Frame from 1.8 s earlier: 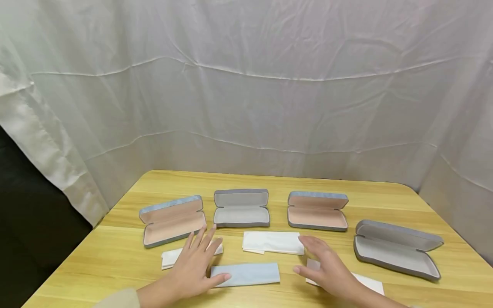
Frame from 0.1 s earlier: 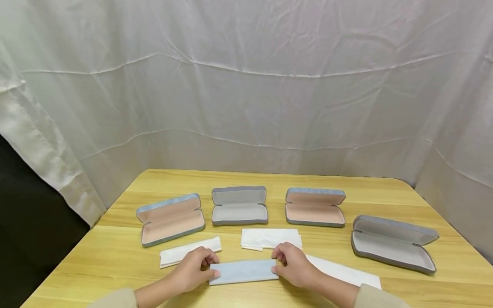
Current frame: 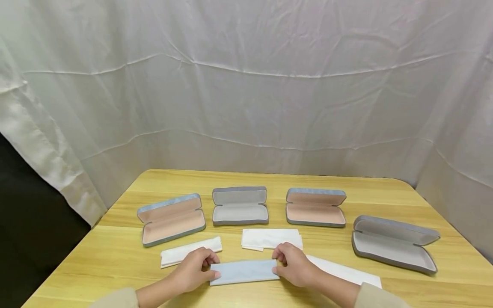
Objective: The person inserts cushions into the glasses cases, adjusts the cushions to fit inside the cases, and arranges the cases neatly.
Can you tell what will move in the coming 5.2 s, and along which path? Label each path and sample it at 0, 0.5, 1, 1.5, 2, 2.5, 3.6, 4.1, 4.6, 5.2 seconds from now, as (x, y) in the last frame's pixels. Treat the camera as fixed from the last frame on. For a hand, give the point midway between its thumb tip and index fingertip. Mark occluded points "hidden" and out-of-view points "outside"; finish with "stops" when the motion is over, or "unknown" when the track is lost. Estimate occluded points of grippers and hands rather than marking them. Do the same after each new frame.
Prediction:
light blue folded cloth: (244, 272) (244, 272) (245, 272) (244, 272) (244, 260) (245, 242) (242, 217) (240, 212) stops
left hand: (222, 270) (220, 272) (222, 272) (221, 270) (219, 260) (219, 241) (217, 217) (216, 210) stops
right hand: (274, 265) (275, 267) (274, 267) (274, 269) (274, 257) (275, 238) (270, 217) (267, 211) stops

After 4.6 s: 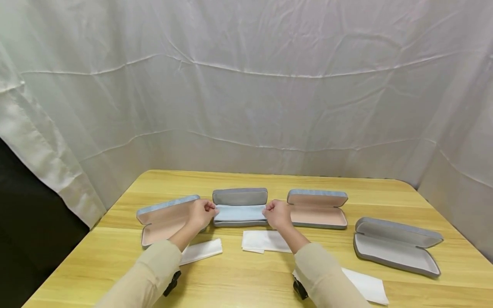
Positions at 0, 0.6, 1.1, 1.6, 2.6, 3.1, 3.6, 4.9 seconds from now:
gray glasses case: (240, 204) (240, 204) (240, 204) (240, 204) (245, 207) (248, 207) stops
left hand: (219, 210) (219, 213) (219, 212) (216, 211) (226, 213) (225, 213) (228, 212) (231, 213)
right hand: (266, 211) (266, 211) (264, 210) (269, 206) (270, 191) (272, 190) (271, 189) (266, 192)

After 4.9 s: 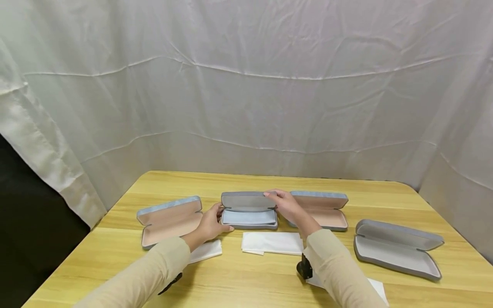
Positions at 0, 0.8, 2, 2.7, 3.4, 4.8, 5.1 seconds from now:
right hand: (266, 194) (265, 200) (263, 208) (264, 214) (261, 214) (277, 214) (287, 222)

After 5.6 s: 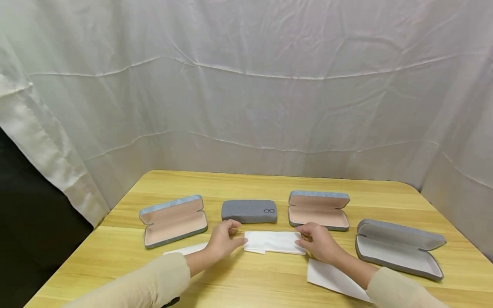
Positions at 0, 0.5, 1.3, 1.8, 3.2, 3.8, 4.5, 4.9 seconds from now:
white folded cloth: (273, 242) (274, 242) (274, 243) (273, 243) (266, 233) (251, 232) (229, 227) (215, 226)
left hand: (245, 234) (253, 236) (250, 239) (251, 242) (241, 231) (225, 229) (203, 227) (189, 227)
right hand: (296, 236) (296, 238) (299, 240) (299, 241) (293, 233) (279, 231) (257, 225) (243, 222)

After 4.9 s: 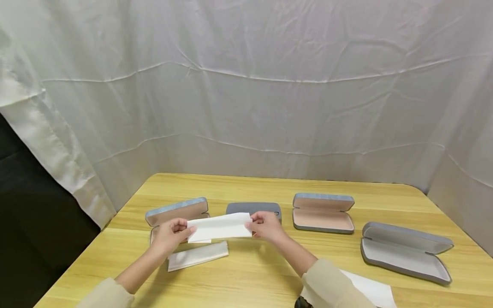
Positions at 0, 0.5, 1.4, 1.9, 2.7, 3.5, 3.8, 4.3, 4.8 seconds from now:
white folded cloth: (220, 228) (203, 225) (182, 225) (179, 228) (181, 231) (181, 230) (182, 230) (188, 230) (189, 229)
left hand: (194, 229) (179, 229) (156, 230) (154, 235) (156, 237) (152, 236) (152, 236) (158, 234) (161, 234)
right hand: (247, 224) (232, 222) (212, 220) (207, 220) (208, 219) (210, 219) (212, 220) (218, 219) (220, 217)

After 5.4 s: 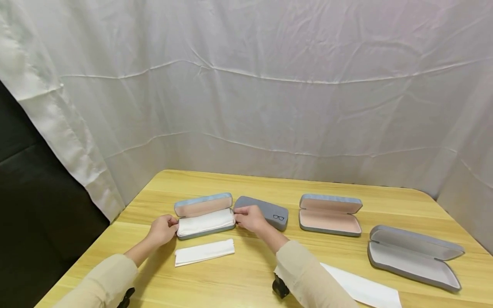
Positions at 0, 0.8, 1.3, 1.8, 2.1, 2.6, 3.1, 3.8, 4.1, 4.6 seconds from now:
right hand: (235, 213) (235, 216) (231, 218) (231, 206) (228, 202) (225, 199) (224, 199) (222, 199) (219, 202) (218, 205)

